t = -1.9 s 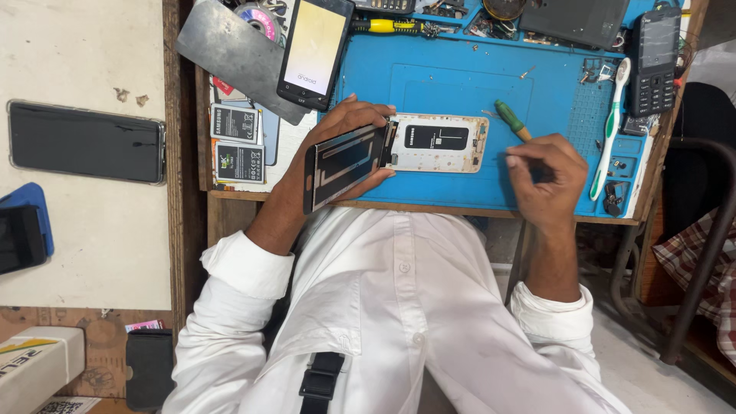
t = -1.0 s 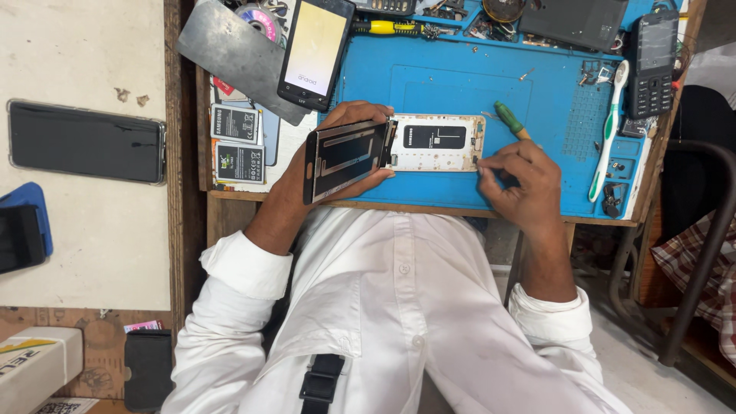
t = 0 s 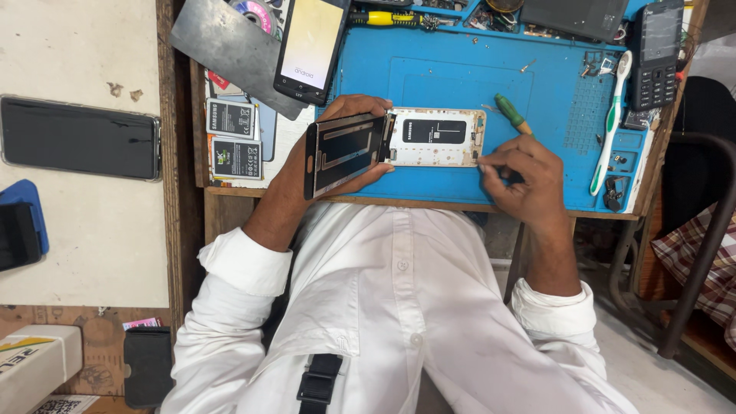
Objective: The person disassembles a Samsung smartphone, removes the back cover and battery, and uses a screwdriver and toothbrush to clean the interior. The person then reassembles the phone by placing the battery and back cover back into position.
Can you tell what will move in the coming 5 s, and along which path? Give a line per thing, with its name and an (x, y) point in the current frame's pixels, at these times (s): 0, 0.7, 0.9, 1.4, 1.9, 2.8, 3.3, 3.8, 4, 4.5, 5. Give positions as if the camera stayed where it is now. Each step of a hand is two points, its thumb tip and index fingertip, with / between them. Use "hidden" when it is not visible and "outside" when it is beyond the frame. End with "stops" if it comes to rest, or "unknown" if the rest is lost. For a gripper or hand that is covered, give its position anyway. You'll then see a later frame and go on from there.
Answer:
right hand: (483, 164)/(484, 158) (487, 171)/(485, 166) (487, 165)/(488, 161) (484, 172)/(483, 165) (484, 170)/(482, 165) (487, 174)/(485, 167) (512, 151)/(511, 142) (513, 143)/(514, 136) (501, 130)/(501, 119) (490, 120)/(492, 109) (471, 122)/(469, 115)

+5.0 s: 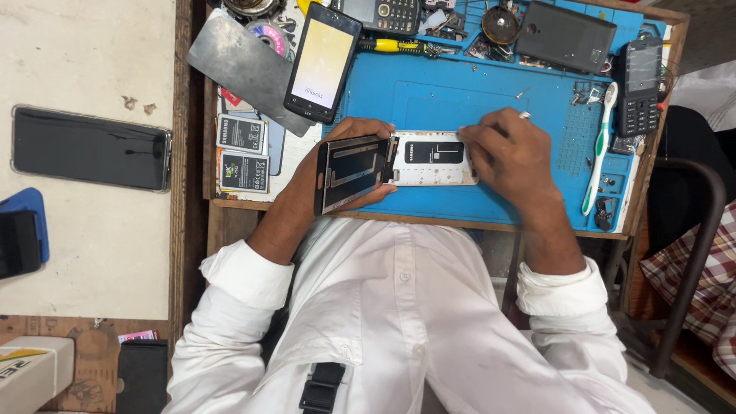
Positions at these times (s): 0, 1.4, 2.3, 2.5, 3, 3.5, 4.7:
right hand: (466, 141)/(464, 134) (485, 155)/(485, 149) (494, 155)/(494, 150) (494, 150)/(493, 143) (499, 160)/(499, 153) (494, 161)/(489, 158) (496, 161)/(484, 159)

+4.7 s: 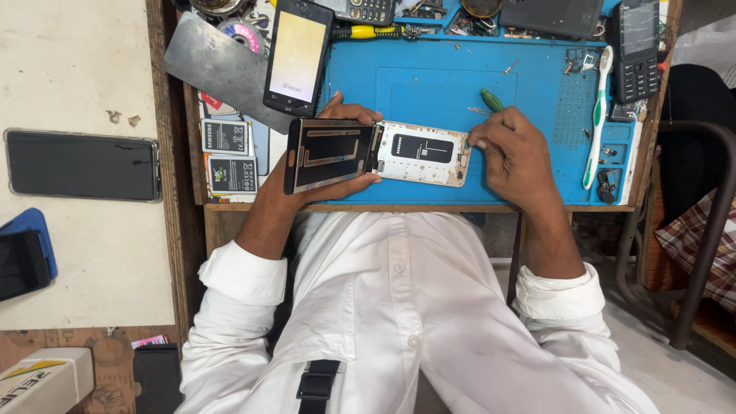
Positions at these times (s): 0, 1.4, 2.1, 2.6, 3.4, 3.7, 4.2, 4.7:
left hand: (378, 181)/(374, 130) (377, 180)/(375, 128) (382, 183)/(374, 144) stops
right hand: (486, 139)/(473, 138) (491, 134)/(485, 134) (482, 140)/(482, 133) (477, 133)/(481, 130) (486, 124)/(487, 122) (483, 123)/(485, 116) (482, 121)/(480, 112) (479, 130)/(474, 124)

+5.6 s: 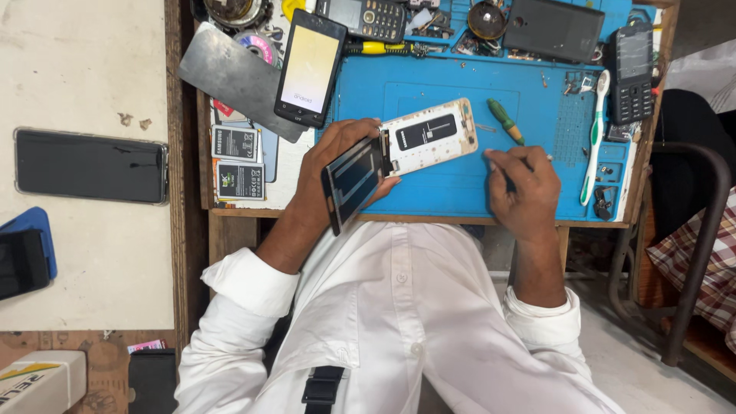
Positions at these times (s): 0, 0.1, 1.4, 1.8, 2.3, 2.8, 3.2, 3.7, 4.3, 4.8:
opened Samsung smartphone with attached display: (394, 152) (393, 151) (403, 163) (405, 164) (405, 163) (405, 163) (407, 164) (407, 161) (409, 160) (396, 161)
left hand: (398, 181)/(376, 130) (399, 182)/(375, 127) (402, 194)/(389, 150) (403, 196)/(387, 147) (403, 196)/(389, 146) (405, 195)/(390, 146) (404, 187)/(391, 159) (401, 185)/(391, 161) (403, 184)/(394, 155) (394, 185)/(384, 135)
right hand: (496, 164)/(491, 152) (501, 158)/(497, 146) (504, 162)/(506, 156) (493, 162)/(493, 156) (496, 162)/(495, 156) (496, 161)/(498, 157) (512, 160)/(513, 158) (506, 160)/(509, 155) (485, 174)/(489, 170) (631, 118)/(637, 123)

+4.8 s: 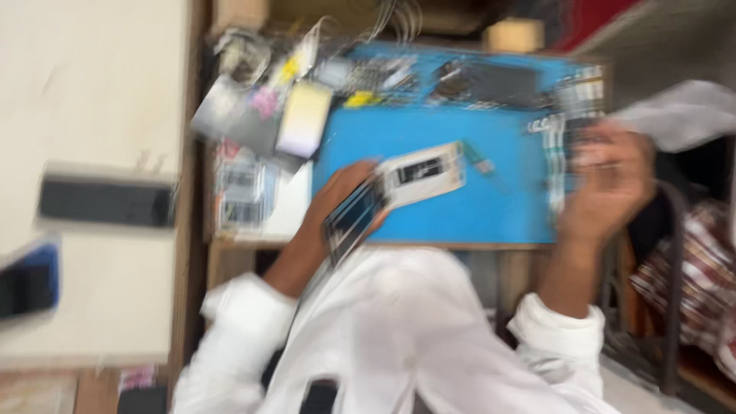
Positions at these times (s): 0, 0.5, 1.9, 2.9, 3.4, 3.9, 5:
left hand: (387, 209)/(376, 165) (388, 217)/(372, 165) (395, 217)/(376, 169) (401, 214)/(376, 164) (405, 211)/(375, 167) (400, 211)/(374, 163) (389, 200)/(375, 182)
right hand: (584, 143)/(590, 146) (532, 174)/(529, 175) (490, 170)/(490, 162) (446, 154)/(442, 145) (443, 180)/(437, 176) (461, 182)/(466, 177) (441, 184)/(442, 181)

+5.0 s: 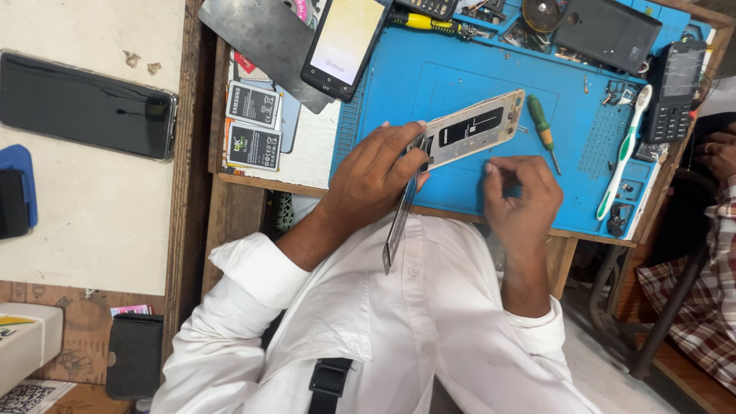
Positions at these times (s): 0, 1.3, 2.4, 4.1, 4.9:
left hand: (432, 176)/(422, 152) (428, 183)/(413, 150) (431, 174)/(417, 129) (442, 181)/(429, 128) (435, 171)/(422, 122)
right hand: (492, 164)/(496, 161) (688, 124)/(696, 130) (501, 149)/(510, 147) outside (553, 160)/(565, 159)

